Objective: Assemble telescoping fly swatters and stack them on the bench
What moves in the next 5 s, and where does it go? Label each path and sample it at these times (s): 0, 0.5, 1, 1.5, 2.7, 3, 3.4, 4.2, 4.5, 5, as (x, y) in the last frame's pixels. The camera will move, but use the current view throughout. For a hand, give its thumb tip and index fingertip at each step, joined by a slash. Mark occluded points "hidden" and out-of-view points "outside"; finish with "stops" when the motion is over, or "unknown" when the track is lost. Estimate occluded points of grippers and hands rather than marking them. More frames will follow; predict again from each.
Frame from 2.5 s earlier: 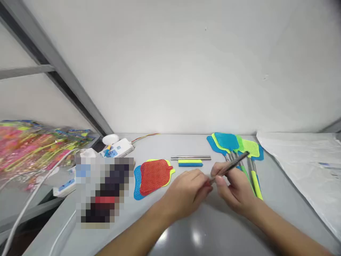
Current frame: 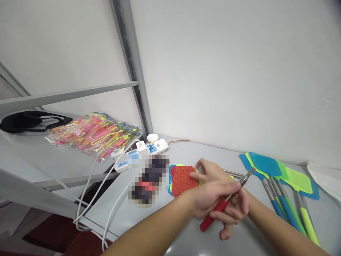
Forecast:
telescoping metal rod with red grip: (228, 200) (226, 199) (230, 205) (229, 199) (226, 204) (227, 206) (224, 209) (234, 205) (238, 202) (258, 203)
red mesh swatter head: (184, 180) (186, 164) (285, 163) (278, 167) (265, 169) (265, 170) (257, 174) (312, 159) (329, 162) outside
left hand: (241, 185)/(245, 212) (240, 189)/(243, 220) (247, 193)/(253, 215) (243, 188)/(248, 205) (244, 189)/(239, 204) (244, 190)/(246, 206) (245, 185)/(251, 202) (250, 196)/(249, 213) (249, 195)/(243, 209) (255, 202)/(245, 214)
right hand: (192, 174)/(198, 170) (192, 164)/(197, 168) (277, 176)/(274, 183) (270, 176)/(269, 190) (261, 178)/(258, 190) (261, 178)/(261, 195) (256, 180)/(258, 199) (257, 176)/(252, 194) (269, 176)/(256, 192) outside/(326, 171)

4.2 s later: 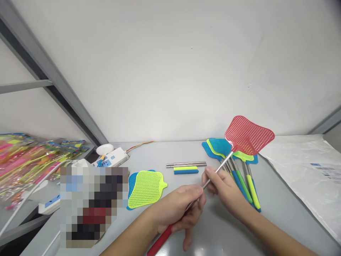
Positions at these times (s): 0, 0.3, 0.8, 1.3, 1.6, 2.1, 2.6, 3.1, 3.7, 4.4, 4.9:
telescoping metal rod with red grip: (191, 205) (193, 201) (211, 193) (208, 184) (214, 181) (213, 179) (218, 178) (215, 175) (229, 170) (240, 162) (247, 163)
red mesh swatter head: (248, 136) (258, 136) (300, 119) (296, 115) (303, 106) (286, 108) (300, 103) (293, 110) (328, 111) (329, 95) hidden
left hand: (203, 190)/(204, 207) (202, 188)/(198, 206) (208, 194)/(200, 210) (202, 189)/(197, 208) (200, 190)/(206, 209) (203, 185)/(204, 198) (194, 182)/(199, 190) (205, 188)/(200, 201) (203, 187)/(194, 201) (202, 186)/(198, 196) (206, 193)/(196, 202)
right hand: (208, 166)/(207, 184) (216, 163)/(209, 181) (262, 133)/(254, 145) (200, 177)/(201, 191) (207, 171)/(205, 188) (206, 170)/(205, 183) (209, 169)/(207, 183) (207, 169)/(206, 184) (256, 137)/(256, 151) (228, 155)/(220, 169) (219, 162)/(212, 181)

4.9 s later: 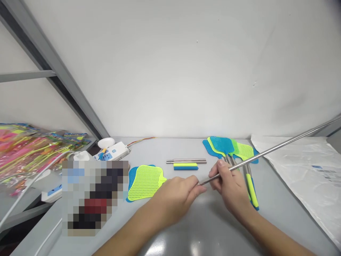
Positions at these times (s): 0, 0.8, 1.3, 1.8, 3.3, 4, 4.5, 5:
telescoping metal rod with red grip: (248, 161) (250, 158) (253, 160) (255, 166) (248, 160) (257, 175) (219, 164) (198, 163)
red mesh swatter head: hidden hidden hidden hidden hidden hidden (330, 155) (288, 154)
left hand: (205, 189)/(194, 197) (193, 178)/(183, 185) (193, 179)/(182, 188) (178, 166)/(170, 175) (182, 169)/(172, 172) (193, 176)/(181, 179) (181, 169)/(168, 174) (178, 166)/(164, 172)
right hand: (219, 159)/(212, 178) (271, 140)/(261, 155) (242, 152)/(231, 166) (222, 157)/(223, 179) unknown

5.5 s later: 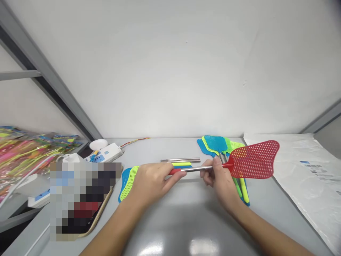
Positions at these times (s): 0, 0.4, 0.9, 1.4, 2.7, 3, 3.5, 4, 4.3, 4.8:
telescoping metal rod with red grip: (186, 170) (169, 160) (172, 164) (168, 164) (202, 177) (204, 185) (210, 194) (214, 200) (252, 185) (243, 173)
red mesh swatter head: (254, 160) (234, 138) (231, 145) (231, 142) (216, 113) (208, 121) (200, 126) (189, 144) (238, 139) (232, 142)
left hand: (182, 173)/(169, 179) (168, 162)/(159, 171) (175, 164)/(161, 177) (173, 167)/(170, 166) (199, 192)/(196, 209) (206, 202)/(199, 210) (193, 181)/(194, 176) (189, 141)/(184, 124) (225, 149)/(217, 137) (218, 207)/(226, 199)
right hand: (212, 159)/(203, 179) (249, 143)/(228, 147) (240, 144)/(233, 148) (231, 148)/(230, 160) (204, 166)/(192, 169) (201, 171)/(195, 174) (204, 182)/(199, 190) (214, 201)/(205, 188) (244, 179)/(243, 164) (237, 166)/(237, 156)

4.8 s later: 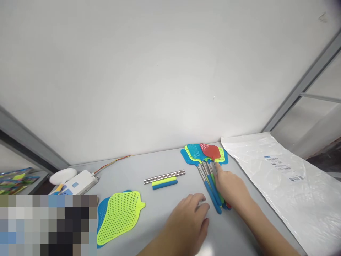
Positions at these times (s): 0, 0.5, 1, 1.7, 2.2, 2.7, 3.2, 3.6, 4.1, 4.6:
telescoping metal rod with red grip: (223, 181) (220, 185) (210, 196) stops
telescoping metal rod: (165, 175) (165, 175) (165, 175) (167, 158) (215, 178) (216, 197) (199, 192) (183, 194) (184, 201) (180, 202)
blue handle grip: (165, 184) (165, 184) (165, 184) (162, 200) (165, 211) (170, 215) (175, 217) (172, 223) (172, 221) hidden
left hand: (205, 223)/(211, 212) (202, 225)/(205, 221) (169, 210)/(167, 207) (164, 207)/(160, 202) (166, 212)/(168, 206) (178, 216)/(177, 216) (182, 219)/(182, 217) (179, 225)/(177, 231) (177, 215)/(175, 239) (175, 213)/(174, 239)
right hand: (218, 174)/(217, 163) (216, 173)/(217, 165) (171, 176)/(171, 178) (168, 161)/(168, 162) (209, 183)/(206, 177) (206, 202)/(204, 195) (186, 206)/(182, 203) (186, 202)/(185, 178) (192, 174)/(188, 187) (186, 179)/(183, 195)

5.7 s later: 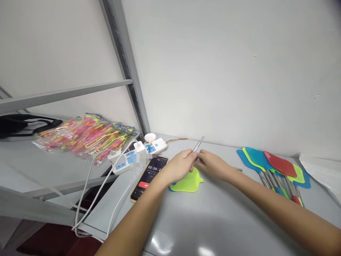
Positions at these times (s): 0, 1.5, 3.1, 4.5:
telescoping metal rod: (196, 148) (253, 185) (257, 190) (262, 187)
blue mesh swatter head: (172, 188) (304, 150) (302, 162) (313, 155)
left hand: (200, 153)/(194, 165) (255, 196)/(254, 205) (256, 197)/(256, 209) (264, 194)/(255, 208)
right hand: (198, 163)/(195, 163) (288, 167)/(288, 173) (278, 168)/(287, 184) (254, 182)/(268, 205)

